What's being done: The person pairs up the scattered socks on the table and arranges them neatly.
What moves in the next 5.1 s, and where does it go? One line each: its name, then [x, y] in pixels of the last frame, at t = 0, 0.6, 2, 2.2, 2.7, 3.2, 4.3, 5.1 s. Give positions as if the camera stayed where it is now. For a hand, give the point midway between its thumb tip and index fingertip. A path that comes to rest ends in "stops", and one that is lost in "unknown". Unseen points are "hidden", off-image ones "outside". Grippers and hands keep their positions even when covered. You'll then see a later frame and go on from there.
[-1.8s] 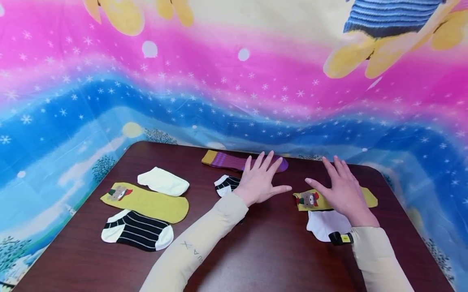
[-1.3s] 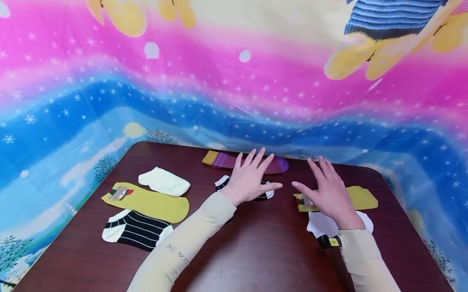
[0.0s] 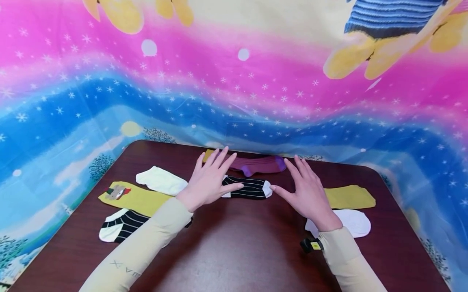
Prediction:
black striped ankle sock: [132, 225] [132, 225] [132, 225] [132, 225] [132, 225] [132, 225] [138, 229] [149, 220]
left hand: [241, 169] [221, 175] [163, 188] [148, 188] [122, 201] [129, 215] [125, 222] [138, 205]

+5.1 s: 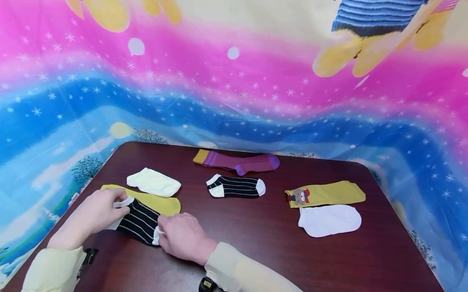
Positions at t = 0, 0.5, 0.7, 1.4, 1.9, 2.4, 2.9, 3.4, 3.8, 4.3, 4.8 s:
black striped ankle sock: [137, 221] [148, 209] [155, 202] [176, 195] [188, 188] [198, 182] [209, 177] [220, 172] [228, 169] [235, 172] [237, 180]
left hand: [129, 207] [138, 199] [142, 195] [155, 191] [163, 187] [173, 183] [183, 177] [195, 169] [203, 167] [211, 169] [214, 176]
right hand: [165, 234] [175, 218] [182, 211] [204, 195] [220, 185] [230, 182] [241, 176] [254, 171] [261, 169] [268, 171] [268, 177]

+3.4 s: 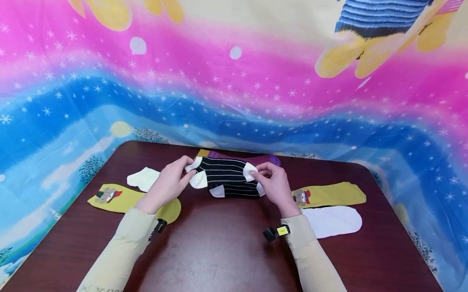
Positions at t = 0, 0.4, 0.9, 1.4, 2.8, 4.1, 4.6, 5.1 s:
black striped ankle sock: [222, 172] [229, 169] [234, 173] [235, 182] [234, 187] [233, 188] stops
left hand: [196, 169] [204, 167] [212, 169] [215, 176] [213, 183] [214, 176] [219, 167] [223, 168]
right hand: [255, 171] [262, 169] [269, 172] [269, 178] [267, 183] [263, 179] [263, 173] [260, 171]

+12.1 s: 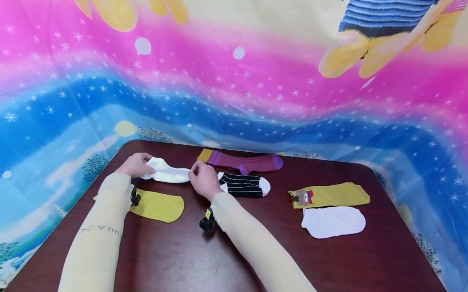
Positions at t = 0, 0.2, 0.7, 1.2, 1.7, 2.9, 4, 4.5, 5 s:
white ankle sock: [169, 173] [172, 171] [183, 161] [195, 160] [207, 158] [220, 161] [230, 172] [235, 179] [237, 189]
left hand: [155, 166] [159, 166] [170, 159] [181, 158] [191, 156] [201, 156] [211, 165] [215, 171] [218, 184]
right hand: [192, 172] [196, 166] [207, 157] [219, 154] [231, 150] [246, 156] [259, 167] [264, 174] [266, 182]

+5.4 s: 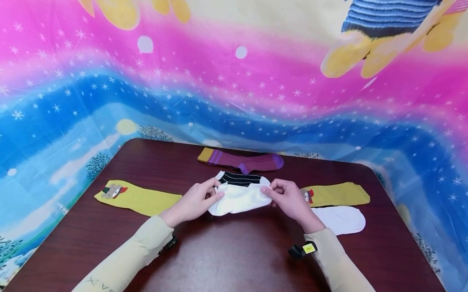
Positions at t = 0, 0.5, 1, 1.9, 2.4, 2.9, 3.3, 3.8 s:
white ankle sock: [240, 199] [239, 213] [238, 219] stops
left hand: [224, 194] [223, 207] [221, 215] [220, 210] [228, 203] [238, 191] [246, 186] unknown
right hand: [267, 193] [266, 209] [266, 216] [266, 214] [267, 208] [274, 199] [279, 191] [286, 191]

